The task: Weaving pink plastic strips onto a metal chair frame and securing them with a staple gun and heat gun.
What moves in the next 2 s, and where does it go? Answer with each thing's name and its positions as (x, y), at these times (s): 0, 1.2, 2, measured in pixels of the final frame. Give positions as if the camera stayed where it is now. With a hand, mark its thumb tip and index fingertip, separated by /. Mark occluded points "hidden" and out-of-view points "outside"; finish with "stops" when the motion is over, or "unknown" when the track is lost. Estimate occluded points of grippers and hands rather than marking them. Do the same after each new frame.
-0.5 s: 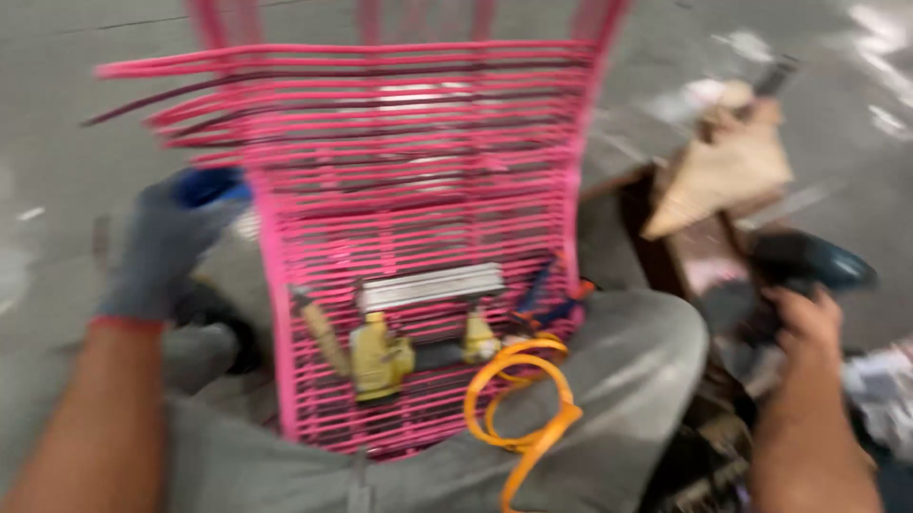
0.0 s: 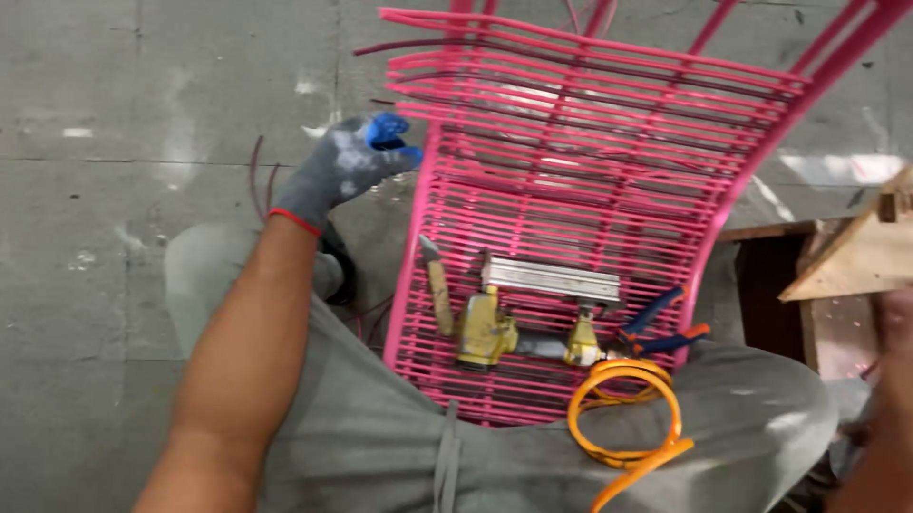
knife with yellowish handle: (438, 288) (440, 139) (437, 131)
left hand: (410, 160)/(400, 132) (428, 105)/(425, 105) (430, 105)/(425, 102)

